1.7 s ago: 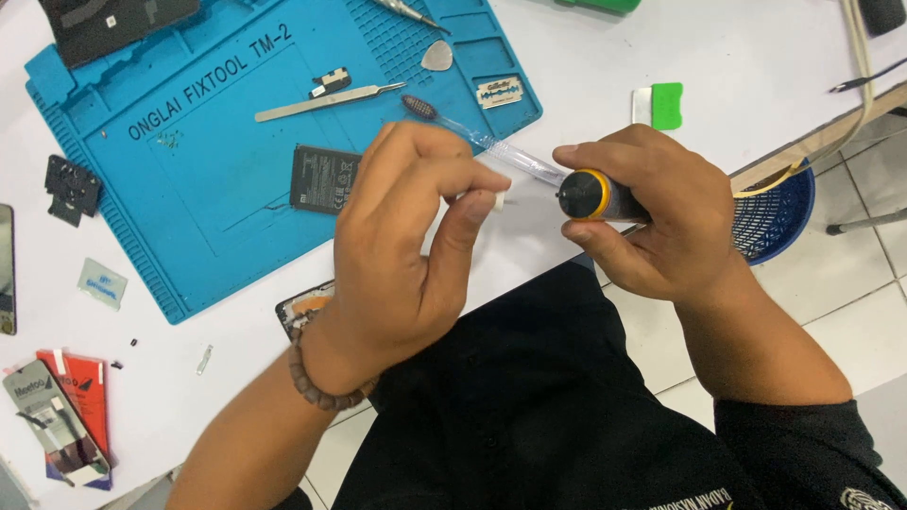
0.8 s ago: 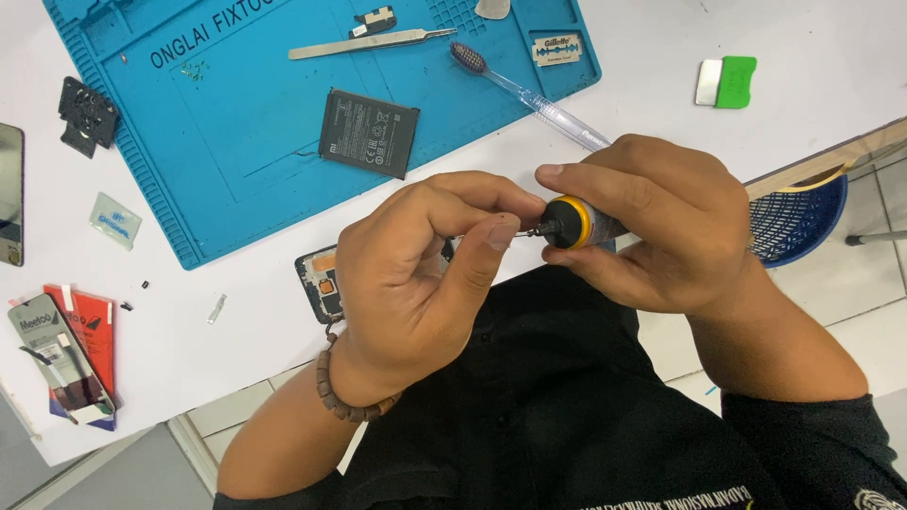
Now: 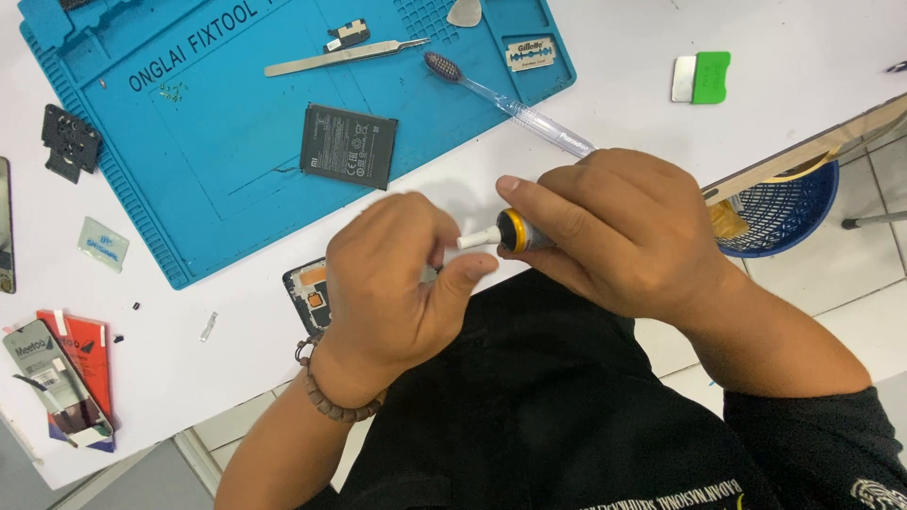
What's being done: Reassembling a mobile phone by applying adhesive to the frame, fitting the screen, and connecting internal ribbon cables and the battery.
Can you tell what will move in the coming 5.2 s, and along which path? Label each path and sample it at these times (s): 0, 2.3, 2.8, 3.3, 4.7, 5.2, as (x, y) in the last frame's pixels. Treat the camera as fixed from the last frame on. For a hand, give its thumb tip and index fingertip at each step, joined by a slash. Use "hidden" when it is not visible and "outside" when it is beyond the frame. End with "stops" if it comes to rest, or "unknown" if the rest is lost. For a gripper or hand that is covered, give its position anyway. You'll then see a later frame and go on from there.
Meetoo replacement screen: (58, 384) (27, 402) (7, 411) outside (383, 207) (441, 165)
left hand: (485, 267)/(451, 256) (75, 395)/(5, 420) (56, 405)/outside (96, 407)/outside (309, 343)/(228, 287) (321, 343)/(249, 263)

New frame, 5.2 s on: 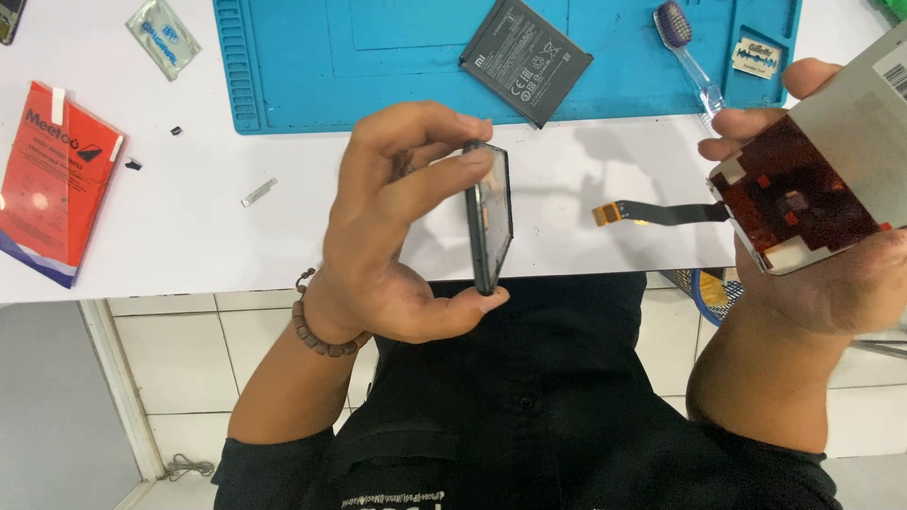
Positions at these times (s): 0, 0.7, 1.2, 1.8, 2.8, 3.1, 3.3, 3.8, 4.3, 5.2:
phone frame with mainboard: (489, 215) (442, 152) (426, 153) (502, 158) (451, 164) (330, 167) (351, 161) (532, 133) (613, 150) (638, 175)
Meetoo replacement screen: (829, 156) (832, 156) (792, 158) (723, 167) (770, 146) (606, 117) (589, 100) (559, 104) (496, 113) (496, 113)
orange MB ribbon cable: hidden hidden hidden hidden hidden hidden hidden (439, 239) (439, 239) (546, 292)
left hand: (498, 286)/(478, 163) (438, 233)/(356, 32) (410, 239)/(328, 31) (502, 198)/(361, 84) (420, 212)/(300, 99) (287, 210)/(217, 97) (315, 206)/(224, 101) (511, 246)/(349, 104) (577, 304)/(438, 117) (507, 234)/(532, 248)
right hand: (884, 242)/(821, 93) (840, 246)/(831, 102) (709, 278)/(761, 139) (665, 274)/(727, 162) (827, 193)/(788, 72) (657, 127)/(609, 103) (636, 110)/(607, 97) (640, 137)/(650, 144) (594, 348)/(585, 63) (620, 304)/(576, 209)

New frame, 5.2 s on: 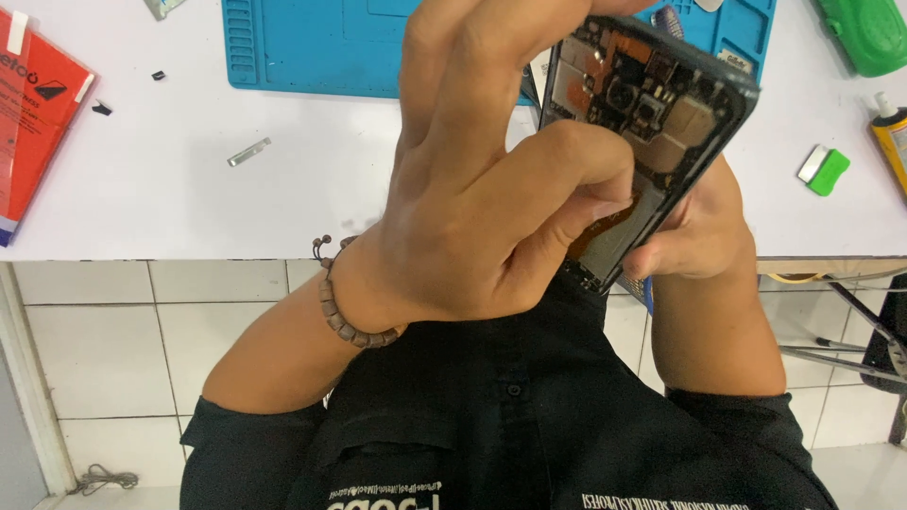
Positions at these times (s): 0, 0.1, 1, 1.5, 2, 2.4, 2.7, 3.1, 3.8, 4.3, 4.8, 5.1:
phone frame with mainboard: (649, 149) (659, 140) (708, 137) (704, 135) (699, 135) (684, 122) (638, 92) (477, 67) (505, 85) (528, 99) (595, 90) (477, 139)
orange MB ribbon cable: (602, 227) (606, 212) (674, 190) (670, 180) (659, 178) (640, 161) (603, 122) (481, 64) (504, 68) (387, 84) outside outside
left hand: (592, 152)/(594, 181) (564, 200)/(573, 202) (562, 202)/(559, 200) (558, 200)/(557, 201) (551, 189)/(556, 194) (536, 186)/(541, 184) (505, 162)/(510, 160) (434, 113)/(434, 69) (426, 154)/(471, 146) (300, 115)/(316, 98) outside/(230, 3) (490, 234)/(451, 58)
right hand: (639, 262)/(596, 175) (649, 255)/(594, 154) (661, 260)/(582, 92) (663, 259)/(605, 79) (639, 248)/(603, 63) (622, 242)/(600, 51) (578, 192)/(580, 73) (489, 86)/outside (537, 113)/(477, 14) (543, 147)/(494, 28) (557, 203)/outside (467, 260)/(569, 56)

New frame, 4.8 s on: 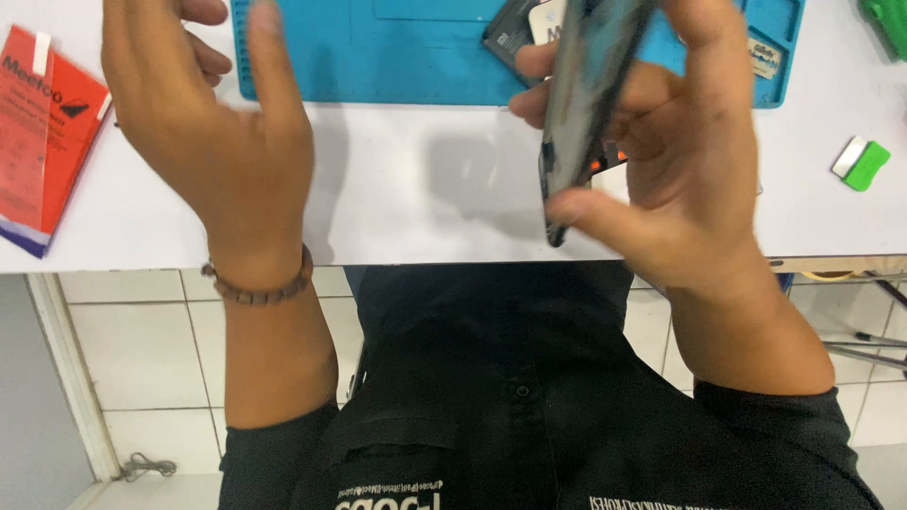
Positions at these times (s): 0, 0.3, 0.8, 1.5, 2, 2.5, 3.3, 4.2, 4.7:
phone frame with mainboard: (592, 99) (470, 153) (390, 113) (395, 121) (395, 123) (431, 132) (408, 135) (462, 158) (471, 160)
Meetoo replacement screen: (602, 156) (602, 156) (602, 156) (591, 100) (652, 92) (727, 97) (762, 154) (686, 148) (634, 145)
orange MB ribbon cable: (336, 4) outside outside hidden hidden hidden hidden hidden hidden
left hand: outside/(223, 24) (484, 251)/(443, 70) (373, 188)/(368, 42) (385, 188)/(388, 54) (376, 189)/(389, 50) (400, 195)/(433, 51) (403, 217)/(407, 46) (483, 264)/(440, 78) (497, 261)/(421, 46)
right hand: (554, 217)/outside (465, 273)/(565, 64) (545, 173)/(701, 34) (643, 93)/(637, 66) (707, 76)/(691, 61) (843, 68)/(708, 23) (717, 251)/(790, 98) (628, 268)/(734, 102) (574, 265)/(669, 109)

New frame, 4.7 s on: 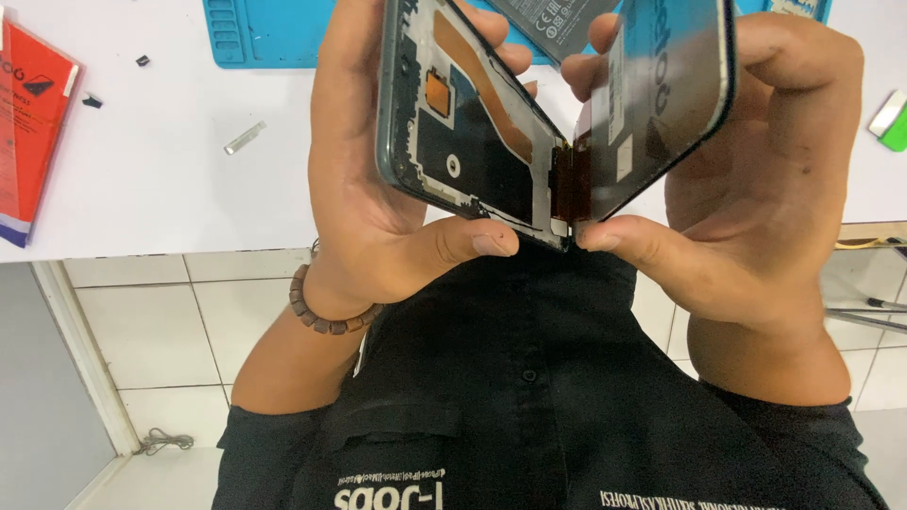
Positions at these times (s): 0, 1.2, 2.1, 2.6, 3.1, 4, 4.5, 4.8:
phone frame with mainboard: (468, 127) (432, 110) (421, 105) (437, 100) (450, 105) (496, 151) (512, 134) (526, 110)
Meetoo replacement screen: (655, 106) (533, 116) (509, 111) (498, 109) (497, 113) (522, 158) (544, 136) (527, 124)
left hand: (500, 245)/outside (490, 216)/outside (489, 229)/outside (519, 246)/(427, 7) (512, 236)/(427, 0) (466, 209)/(495, 96) (471, 197)/(522, 76) (444, 100)/(454, 44)
right hand: (589, 248)/(708, 56) (544, 249)/(641, 54) (537, 245)/(600, 74) (534, 238)/(572, 90) (515, 232)/(526, 102) (502, 206)/(564, 142) (515, 179)/(578, 132) (525, 184)/(587, 120)

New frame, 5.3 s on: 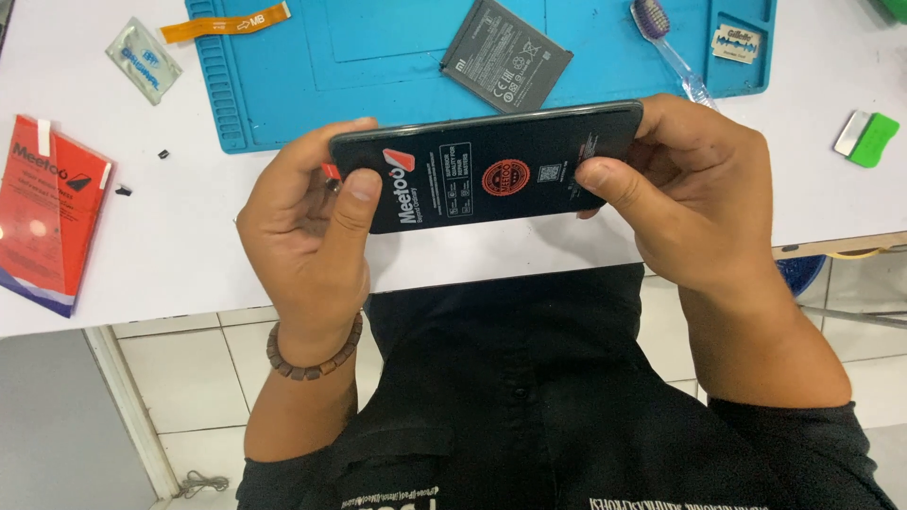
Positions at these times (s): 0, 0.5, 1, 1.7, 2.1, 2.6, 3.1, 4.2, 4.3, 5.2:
phone frame with mainboard: (485, 162) (493, 159) (455, 173) (447, 181) (432, 174) (413, 180) (413, 175) (425, 176) (424, 179) (456, 148)
left hand: (367, 173)/(360, 130) (382, 158)/(376, 132) (326, 173)/(348, 70) (437, 263)/(400, 158) (442, 262)/(398, 156) (434, 270)/(383, 144) (434, 274)/(372, 82) (448, 270)/(397, 92) (447, 274)/(395, 92) (475, 214)/(422, 105)
right hand: (583, 164)/(596, 157) (600, 162)/(606, 161) (565, 229)/(573, 206) (482, 239)/(508, 175) (458, 206)/(484, 176) (448, 205)/(447, 186) (451, 197)/(446, 185) (459, 191)/(450, 182) (459, 200)/(452, 184) (532, 192)/(541, 152)

